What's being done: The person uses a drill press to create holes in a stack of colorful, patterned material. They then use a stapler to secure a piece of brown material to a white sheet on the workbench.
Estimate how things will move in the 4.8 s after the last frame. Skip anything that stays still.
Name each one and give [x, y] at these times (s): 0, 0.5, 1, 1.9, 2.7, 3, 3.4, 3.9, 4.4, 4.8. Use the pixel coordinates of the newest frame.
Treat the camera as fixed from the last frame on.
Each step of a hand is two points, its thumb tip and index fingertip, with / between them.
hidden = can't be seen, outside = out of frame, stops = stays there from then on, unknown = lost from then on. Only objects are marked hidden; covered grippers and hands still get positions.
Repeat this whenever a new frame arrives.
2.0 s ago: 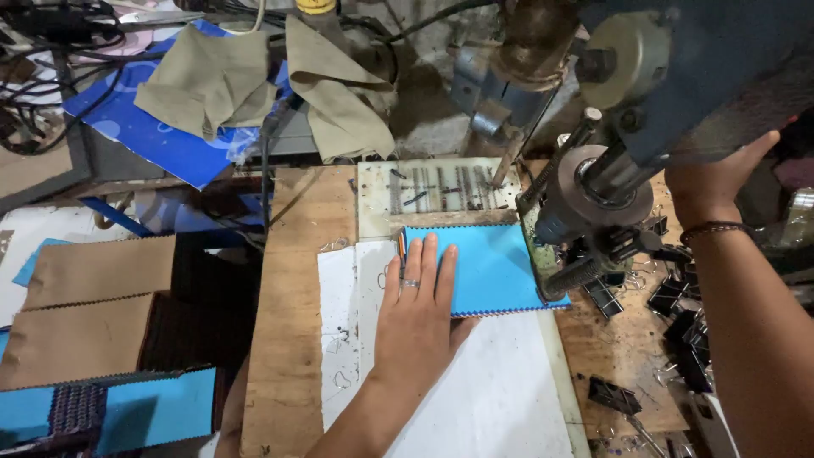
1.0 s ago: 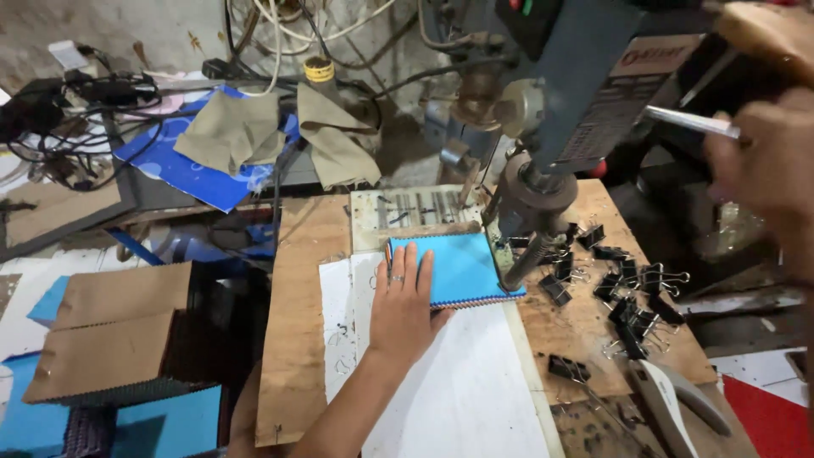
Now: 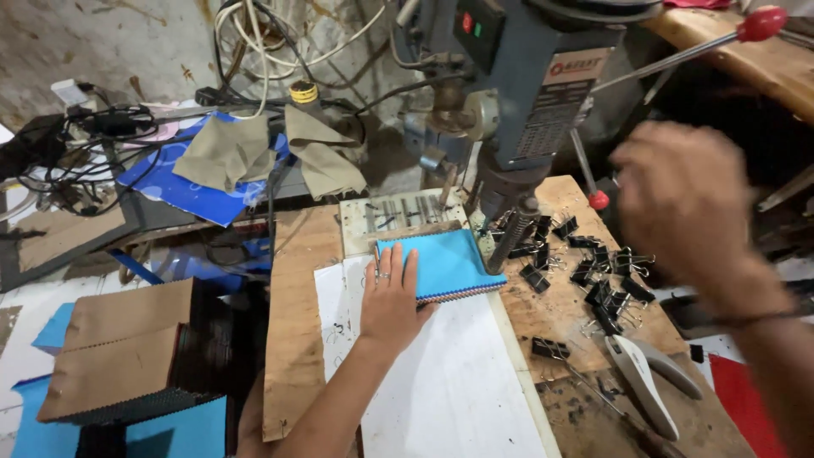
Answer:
stack of blue and green fabric swatches: [436, 266] [433, 265] [430, 265] [442, 313] [475, 412] [473, 408] [465, 403] [464, 403] [460, 404] [456, 396]
left hand: [436, 303]/[414, 252] [384, 313]/[408, 276] [386, 306]/[406, 278] [389, 355]/[407, 321] [400, 369]/[416, 368] [401, 389]/[396, 354] [407, 419]/[410, 405] [419, 447]/[408, 420] outside/[394, 440] outside/[391, 431]
right hand: [622, 168]/[617, 168] [482, 299]/[476, 280] [482, 287]/[471, 278] [501, 351]/[479, 326] [513, 353]/[504, 359] [549, 359]/[531, 348] outside/[530, 429] outside/[538, 433] outside/[538, 429] [534, 444]/[535, 419]

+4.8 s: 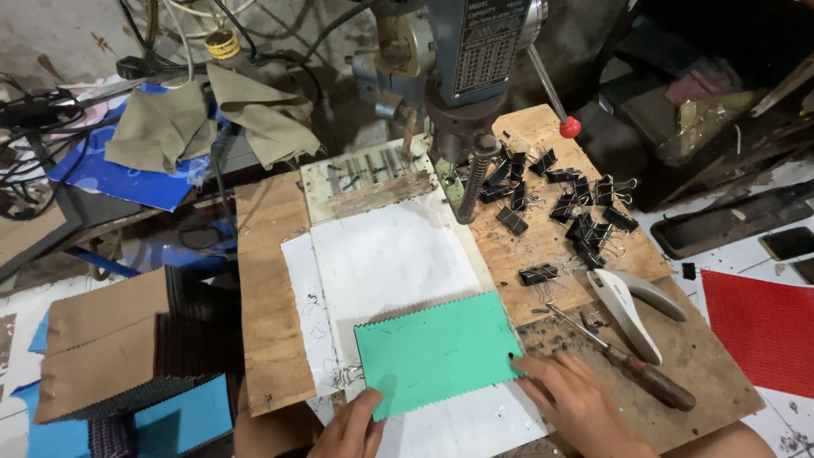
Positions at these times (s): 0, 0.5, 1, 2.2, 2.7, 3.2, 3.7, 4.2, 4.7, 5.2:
stack of blue and green fabric swatches: [439, 352] [410, 254] [404, 230] [408, 230] stops
left hand: [381, 427]/[379, 393] [368, 318]/[360, 288] [364, 283]/[354, 253] [368, 287]/[362, 253] [378, 283]/[364, 249] [366, 284]/[361, 254] [411, 266]/[399, 229] [428, 263]/[404, 214] [436, 261]/[420, 207] [435, 258]/[418, 207]
right hand: [518, 388]/[517, 366] [480, 274]/[478, 254] [473, 243]/[475, 225] [477, 246]/[487, 228] [480, 244]/[480, 229] [481, 246]/[479, 228] [477, 248]/[477, 231] stops

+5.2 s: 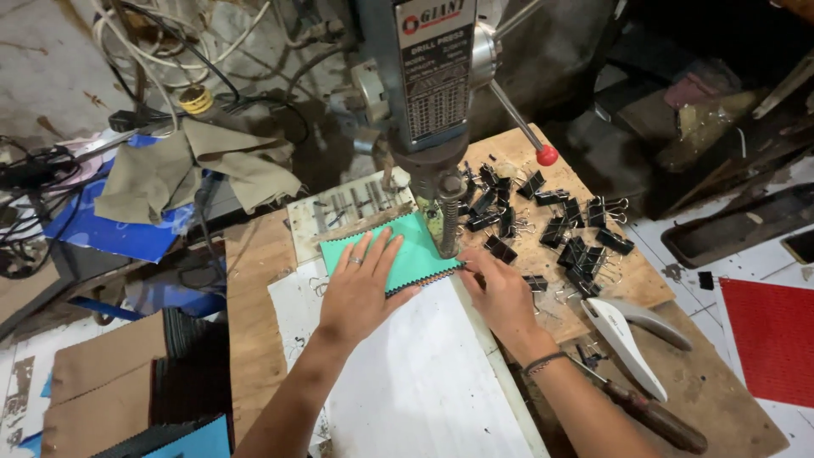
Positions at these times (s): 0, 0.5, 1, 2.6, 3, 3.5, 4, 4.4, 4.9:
drill press feed handle with red knobs: [493, 45] [493, 45] [531, 48] [500, 41] [498, 42] [502, 35] [502, 32] stops
right hand: [460, 274]/[459, 262] [726, 10]/[707, 6] [663, 28]/[629, 31] outside outside outside outside outside outside

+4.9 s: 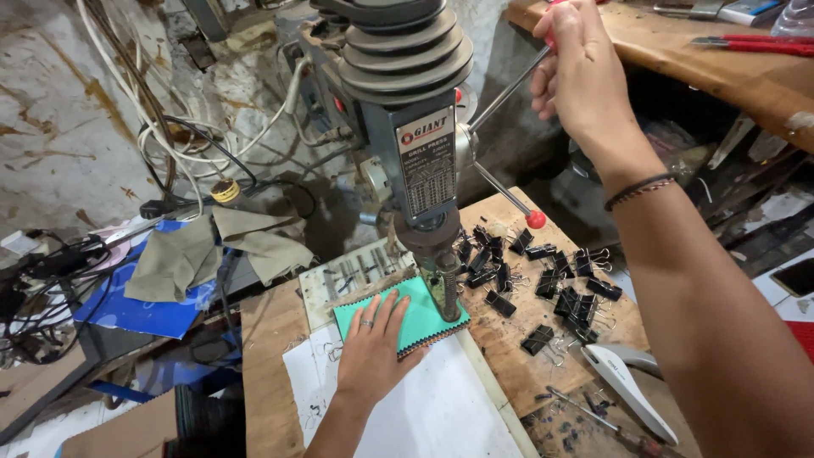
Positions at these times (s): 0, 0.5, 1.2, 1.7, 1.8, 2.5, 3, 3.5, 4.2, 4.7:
right hand: [565, 9]/[542, 36] [574, 21]/[550, 46] [571, 37]/[557, 59] [578, 47]/[559, 69] [580, 50]/[559, 71] [589, 60]/[569, 78] [592, 64]/[573, 83] [595, 68]/[576, 84] [599, 79]/[580, 92] [599, 81]/[581, 94]

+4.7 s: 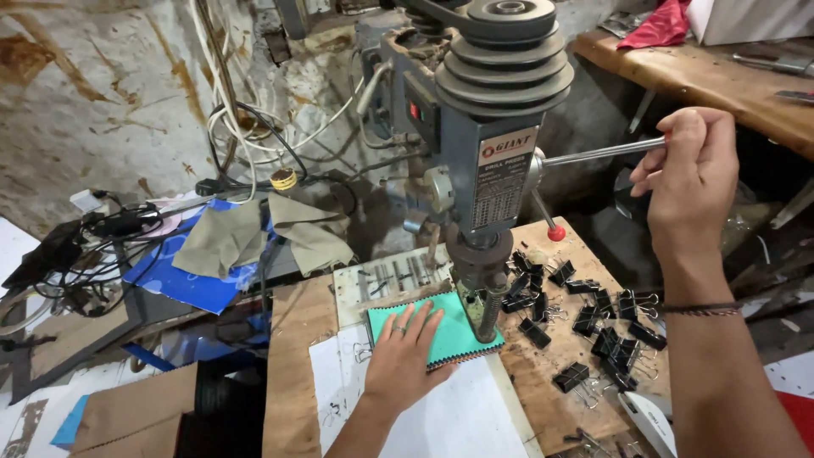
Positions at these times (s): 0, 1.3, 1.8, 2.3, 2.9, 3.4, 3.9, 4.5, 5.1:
right hand: [691, 116]/[667, 128] [697, 133]/[670, 140] [695, 139]/[671, 146] [695, 142]/[672, 150] [695, 146]/[671, 154] [698, 151]/[673, 158] [696, 164]/[671, 166] [607, 150]/[672, 208] [594, 175]/[651, 210]

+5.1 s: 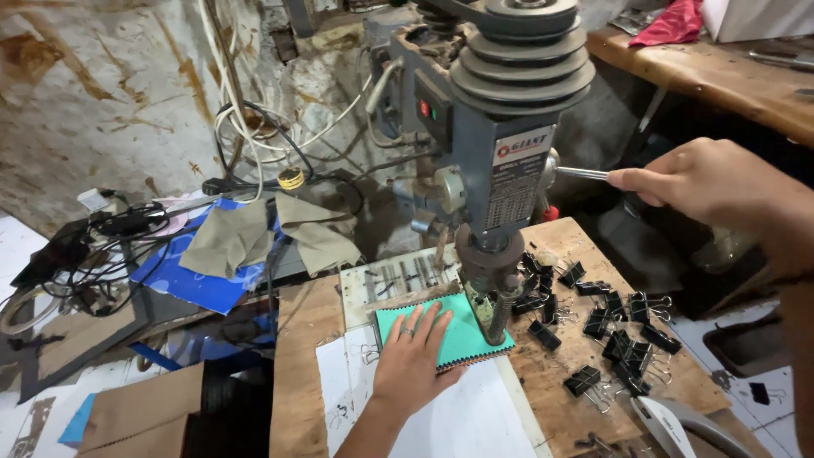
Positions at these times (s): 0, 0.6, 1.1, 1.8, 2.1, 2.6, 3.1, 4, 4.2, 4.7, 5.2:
right hand: [608, 176]/[668, 212] [611, 184]/[656, 224] [611, 187]/[644, 229] [613, 190]/[653, 231] [611, 188]/[658, 229] [609, 188]/[655, 230] [610, 188]/[658, 229] [575, 153]/[565, 172] [571, 167]/[538, 138] [576, 136]/[537, 104] [580, 128]/[537, 102]

